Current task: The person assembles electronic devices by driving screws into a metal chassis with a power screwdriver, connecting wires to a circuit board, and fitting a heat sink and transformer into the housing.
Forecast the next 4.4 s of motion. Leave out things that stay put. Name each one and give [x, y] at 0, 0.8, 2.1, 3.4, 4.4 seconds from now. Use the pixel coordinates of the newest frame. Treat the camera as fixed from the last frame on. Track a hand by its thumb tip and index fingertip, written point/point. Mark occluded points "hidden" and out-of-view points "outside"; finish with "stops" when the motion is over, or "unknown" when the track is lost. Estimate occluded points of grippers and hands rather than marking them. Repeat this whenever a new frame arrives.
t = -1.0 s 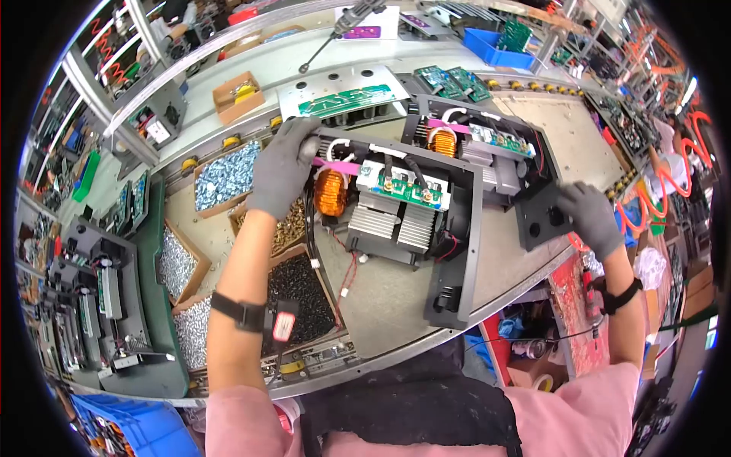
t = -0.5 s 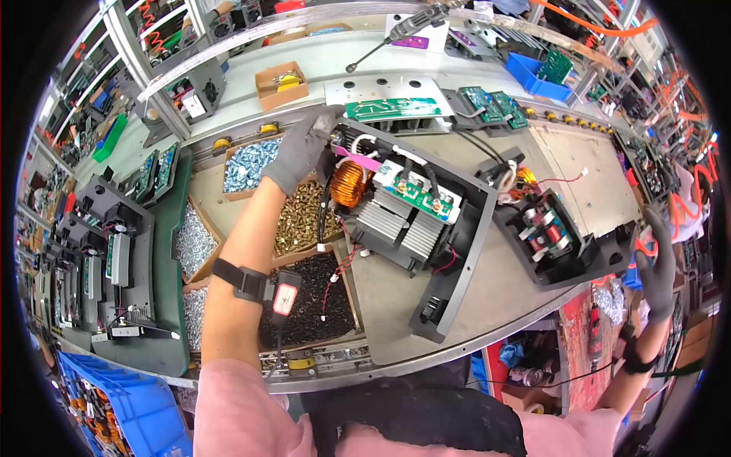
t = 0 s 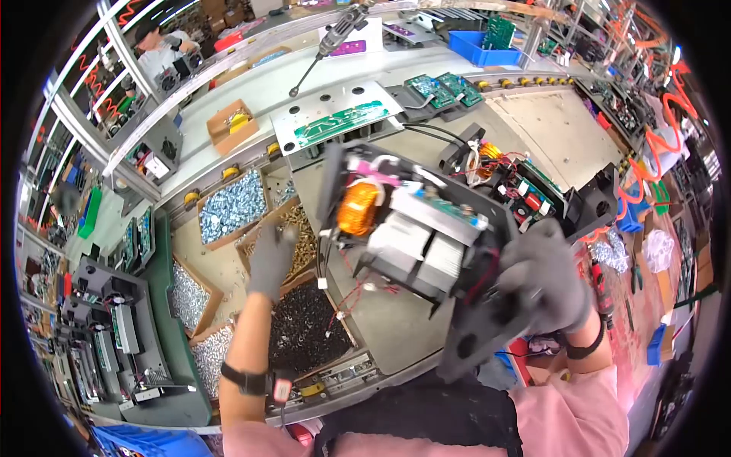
black chassis with heat sinks and copper coil: [420, 246] [607, 136] stops
gray-beige conveyor pallet: [411, 234] [475, 176] [564, 122] stops
green conveyor pallet: [135, 314] [135, 314] [128, 305] [176, 271] [241, 291]
left hand: [293, 228]/[281, 223] [426, 237]/[407, 238] [178, 350]/[170, 338] [252, 349]/[227, 326] [392, 322]/[381, 293]
right hand: [496, 320]/[509, 281] [499, 295]/[508, 280] [495, 281]/[494, 261] [488, 273]/[488, 266] [409, 270]/[398, 259]

